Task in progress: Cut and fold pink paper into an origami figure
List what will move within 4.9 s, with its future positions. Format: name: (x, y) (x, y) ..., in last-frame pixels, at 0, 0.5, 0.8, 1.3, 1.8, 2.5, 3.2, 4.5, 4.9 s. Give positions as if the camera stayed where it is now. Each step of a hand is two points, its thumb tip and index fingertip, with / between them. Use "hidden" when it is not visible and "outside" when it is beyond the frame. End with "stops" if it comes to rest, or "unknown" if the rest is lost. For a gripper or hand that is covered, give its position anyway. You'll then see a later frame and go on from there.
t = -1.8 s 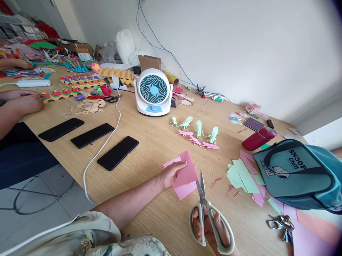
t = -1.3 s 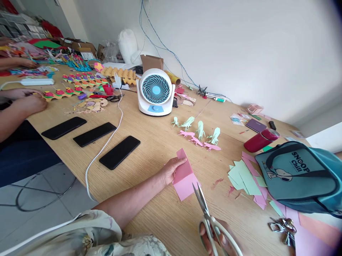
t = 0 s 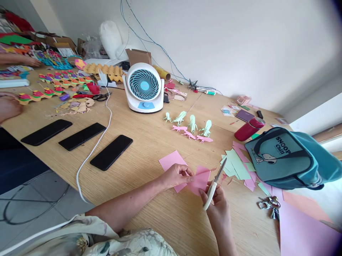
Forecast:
white-handled scissors: (214, 185) (211, 184) (211, 185) (215, 186) (196, 197) (194, 197) (198, 195) stops
folded pink paper triangle: (199, 181) (196, 181) (196, 182) (194, 176) (180, 156) (181, 157) (185, 165) (182, 164) (181, 163)
left hand: (198, 180)/(193, 180) (197, 179)/(195, 174) (197, 180)/(197, 175) (195, 178)/(191, 180) (181, 153)/(182, 157) (182, 154)/(183, 158) (188, 167)/(188, 162) (185, 167)/(186, 167) (185, 167)/(185, 168)
right hand: (201, 189)/(206, 185) (198, 189)/(203, 186) (198, 191)/(202, 187) (204, 191)/(204, 186) (202, 202)/(188, 205) (200, 202)/(185, 205) (204, 198)/(186, 201) (204, 201)/(191, 209) (202, 200)/(190, 209)

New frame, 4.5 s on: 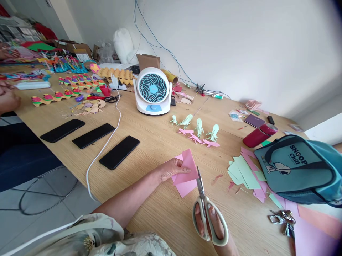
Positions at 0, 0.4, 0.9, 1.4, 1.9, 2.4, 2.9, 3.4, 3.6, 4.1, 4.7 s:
folded pink paper triangle: (188, 169) (188, 168) (192, 175) (191, 175) (188, 174) (191, 182) (191, 182) (188, 182) (189, 185) (190, 188) (191, 191)
left hand: (192, 172)/(192, 172) (192, 172)/(192, 172) (195, 179)/(195, 179) (195, 178)/(195, 178) (191, 164)/(191, 167) (193, 170)/(193, 171) (194, 171)/(193, 171) (192, 166)/(191, 168) (193, 169)/(191, 170) (193, 171)/(189, 173) (195, 174)/(191, 175)
right hand: (212, 209)/(196, 216) (209, 207)/(196, 216) (211, 205)/(196, 211) (209, 205)/(195, 212) (208, 208)/(194, 216) (212, 211)/(191, 209) (207, 207)/(193, 215) (206, 208)/(193, 216) (205, 207)/(192, 213) stops

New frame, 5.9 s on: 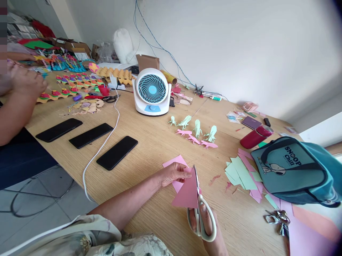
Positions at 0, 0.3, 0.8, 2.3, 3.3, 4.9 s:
white-handled scissors: (200, 201) (206, 200) (217, 190) (215, 193) stops
folded pink paper triangle: (188, 192) (187, 190) (188, 184) hidden (175, 165) (193, 187)
flat pink paper rectangle: (177, 179) (177, 179) (177, 179) (177, 179) (195, 170) (201, 169)
left hand: (193, 176)/(189, 179) (193, 175)/(188, 177) (191, 170)/(190, 169) unknown
right hand: (200, 204)/(193, 226) (209, 204)/(197, 213) (214, 197)/(217, 193) (202, 197)/(201, 184) (178, 184)/(186, 172) (195, 177)/(197, 184)

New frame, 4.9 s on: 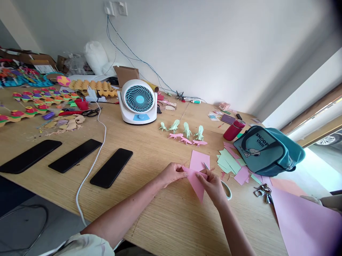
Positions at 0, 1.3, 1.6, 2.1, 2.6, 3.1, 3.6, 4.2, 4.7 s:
folded pink paper triangle: (196, 182) (196, 175) (194, 177) (190, 175) (191, 178) (186, 180) stops
left hand: (193, 175)/(189, 175) (189, 170)/(183, 175) (185, 164)/(182, 169) (179, 159)/(178, 165) (190, 171)/(185, 176) (186, 168)/(183, 174) (184, 165)/(180, 173) (188, 171)/(182, 176) (189, 172)/(182, 177)
right hand: (196, 173)/(198, 179) (189, 184)/(192, 192) (189, 185)/(189, 193) (186, 194)/(189, 199) (195, 180)/(195, 187) (190, 181)/(192, 192) (192, 181)/(190, 195) (191, 183)/(188, 187) (191, 183)/(188, 188)

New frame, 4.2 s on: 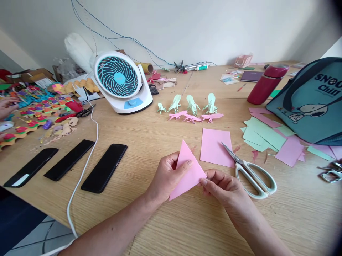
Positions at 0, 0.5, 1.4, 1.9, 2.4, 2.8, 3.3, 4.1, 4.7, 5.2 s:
white-handled scissors: (246, 169) (246, 169) (246, 169) (240, 165) (244, 159) (209, 181) (219, 173) (225, 171) (220, 172) (227, 168)
folded pink paper triangle: (188, 173) (189, 173) (192, 172) (187, 167) (182, 166) (176, 169) (179, 169) (196, 178) (190, 177) (195, 171)
left hand: (193, 161)/(186, 169) (195, 163)/(186, 171) (185, 157)/(175, 175) (190, 160)/(182, 172) (186, 156)/(182, 164) (182, 157)/(176, 164) (188, 162)/(183, 161) (197, 166)/(194, 151) (191, 162)/(193, 150) (204, 178)/(210, 184)
right hand: (200, 179)/(198, 182) (201, 179)/(199, 183) (205, 175)/(206, 185) (233, 169)/(233, 168) (243, 166)/(251, 171) (206, 190)/(202, 196) (209, 184)/(203, 178) (205, 176)/(208, 172) (202, 179)/(205, 174) (207, 174)/(210, 170)

